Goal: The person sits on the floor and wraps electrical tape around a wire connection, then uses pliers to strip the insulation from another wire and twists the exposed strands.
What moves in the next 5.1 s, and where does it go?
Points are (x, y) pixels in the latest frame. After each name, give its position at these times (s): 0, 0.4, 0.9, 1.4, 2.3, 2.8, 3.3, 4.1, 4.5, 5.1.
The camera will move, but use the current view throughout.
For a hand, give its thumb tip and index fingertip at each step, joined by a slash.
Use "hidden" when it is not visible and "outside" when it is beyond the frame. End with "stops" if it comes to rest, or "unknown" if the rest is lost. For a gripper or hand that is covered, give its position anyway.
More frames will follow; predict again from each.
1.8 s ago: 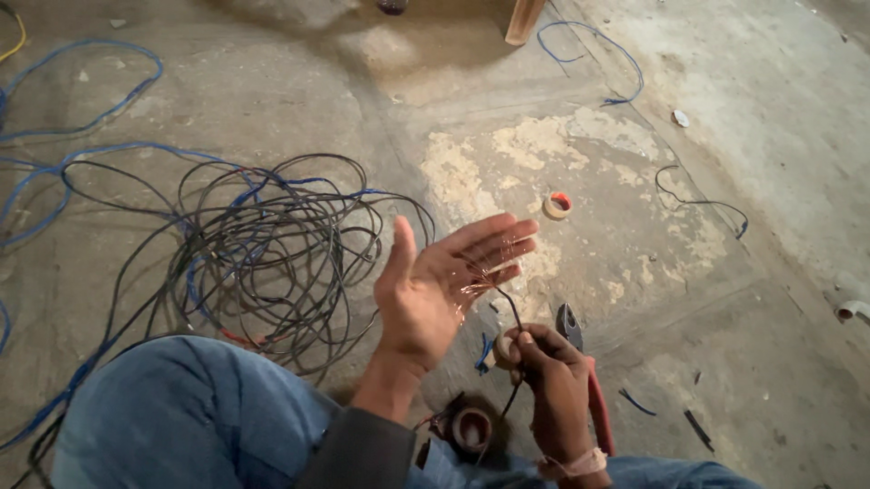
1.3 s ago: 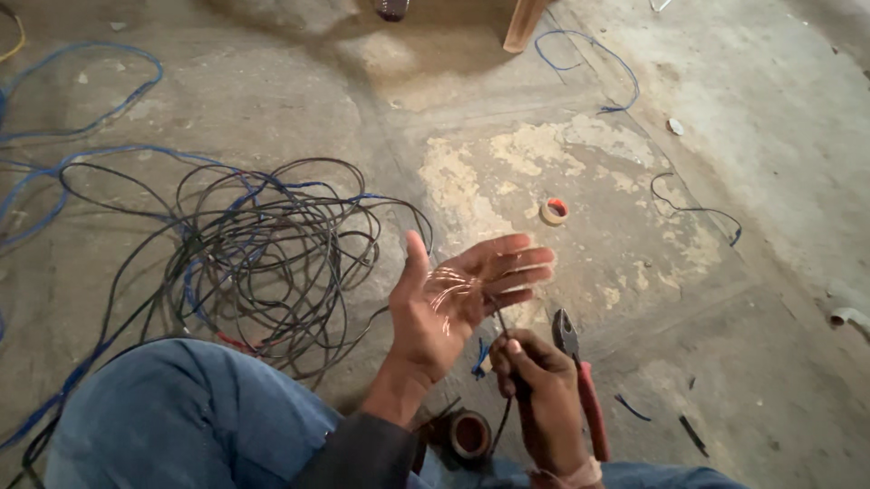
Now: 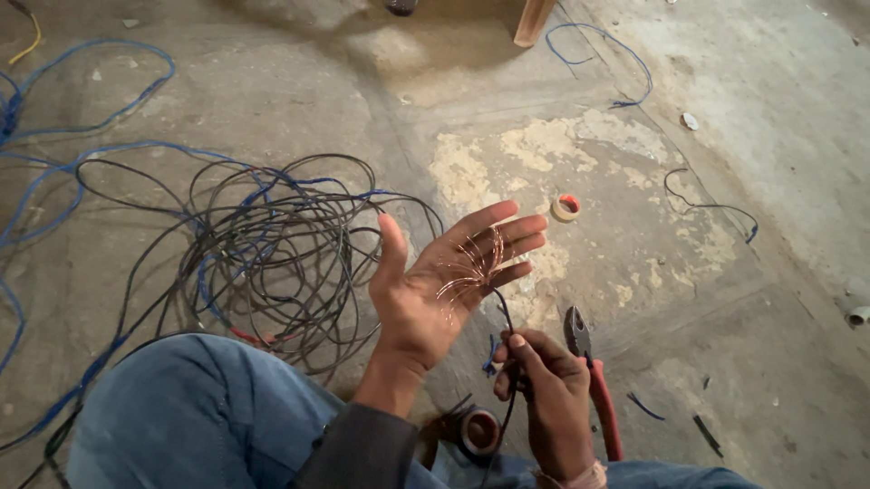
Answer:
black wire with frayed copper end: (508, 321) (509, 320) (568, 307) (470, 352) (571, 316) (470, 344) (517, 326) (550, 394) (476, 352) (529, 321)
left hand: (375, 216)/(516, 207) (392, 217)/(515, 205) (373, 209)/(457, 188) (366, 211)/(457, 185) (384, 212)/(505, 214) (380, 214)/(484, 205) (386, 211)/(506, 208) (410, 216)/(506, 220) (394, 215)/(485, 214) (404, 217)/(529, 231)
right hand: (519, 340)/(504, 337) (518, 340)/(507, 335) (578, 326)/(568, 320) (499, 375)/(500, 363) (595, 328)/(585, 338) (495, 369)/(499, 363) (550, 343)/(534, 350) (596, 335)/(588, 339) (509, 372)/(506, 373) (546, 332)/(527, 341)

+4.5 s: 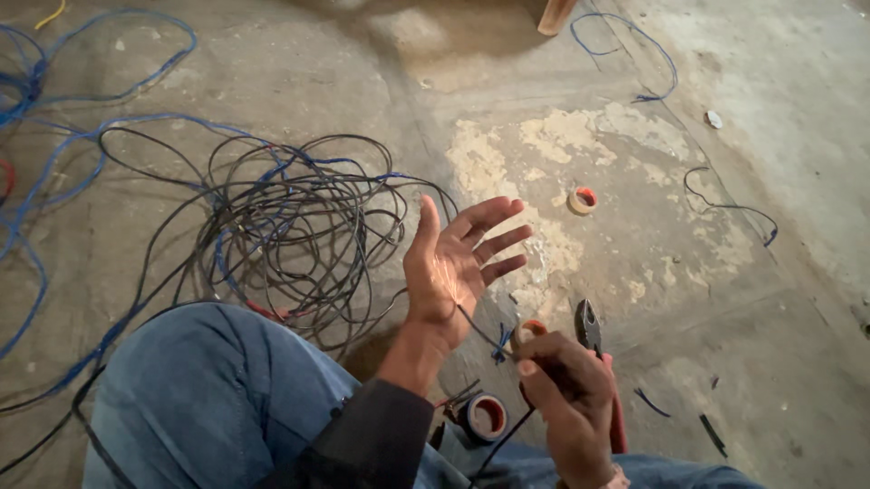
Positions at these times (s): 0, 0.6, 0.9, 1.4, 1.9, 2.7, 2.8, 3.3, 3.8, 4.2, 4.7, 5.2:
black wire with frayed copper end: (492, 342) (546, 314) (605, 310) (509, 326) (567, 305) (541, 329) (545, 340) (553, 344) (551, 343) (551, 341) stops
left hand: (419, 200)/(509, 205) (429, 203)/(554, 223) (435, 202)/(554, 231) (438, 202)/(525, 212) (465, 202)/(523, 226) (557, 297)/(542, 228) (568, 312)/(554, 239) (560, 304)/(547, 233) (555, 297)/(538, 225) (559, 297)/(547, 235) (557, 286)/(547, 240) (559, 293)/(548, 245)
right hand: (525, 363)/(521, 364) (562, 326)/(543, 334) (617, 321)/(605, 330) (527, 346)/(532, 348) (597, 332)/(576, 338) (590, 312)/(577, 302) (588, 313)/(581, 301) (588, 309)/(580, 305) (582, 307)/(576, 300) (581, 306)/(575, 303) (581, 306)/(577, 303) (590, 308)/(580, 300)

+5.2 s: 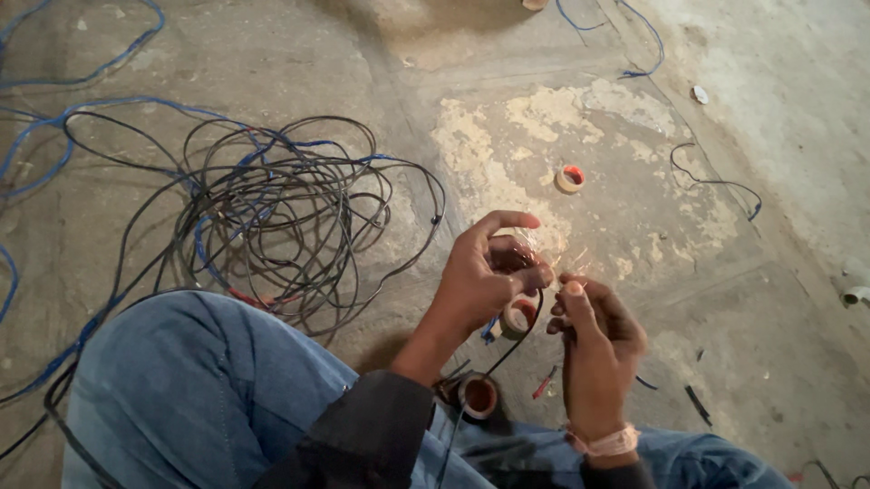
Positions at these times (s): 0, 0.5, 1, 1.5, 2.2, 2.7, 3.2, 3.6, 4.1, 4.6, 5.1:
left hand: (548, 275)/(537, 227) (546, 275)/(541, 233) (548, 279)/(546, 238) (544, 270)/(537, 229) (540, 262)/(533, 222) (546, 266)/(539, 228) (550, 273)/(549, 243) (549, 269)/(540, 227) (543, 257)/(527, 208) (546, 273)/(537, 225) (546, 280)/(546, 244)
right hand: (579, 290)/(569, 282) (580, 295)/(566, 288) (579, 296)/(570, 288) (565, 291)/(556, 290) (560, 290)/(548, 286) (564, 291)/(554, 290) (571, 287)/(562, 282) (572, 287)/(560, 275) (572, 284)/(560, 278) (575, 283)/(563, 282) (567, 284)/(554, 277)

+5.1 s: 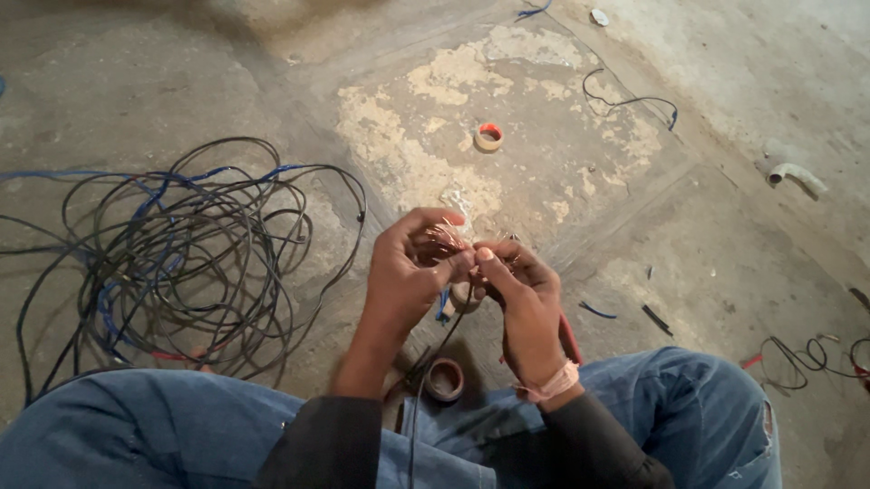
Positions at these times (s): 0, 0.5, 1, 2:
black wire with frayed copper end: (466, 303) (457, 303) (494, 257) (476, 261)
left hand: (468, 257)/(461, 220) (445, 229)/(437, 212) (407, 204)/(402, 193) (455, 226)/(410, 176)
right hand: (487, 257)/(474, 252) (457, 272)/(444, 271) (498, 258)/(479, 269) (484, 267)/(463, 281)

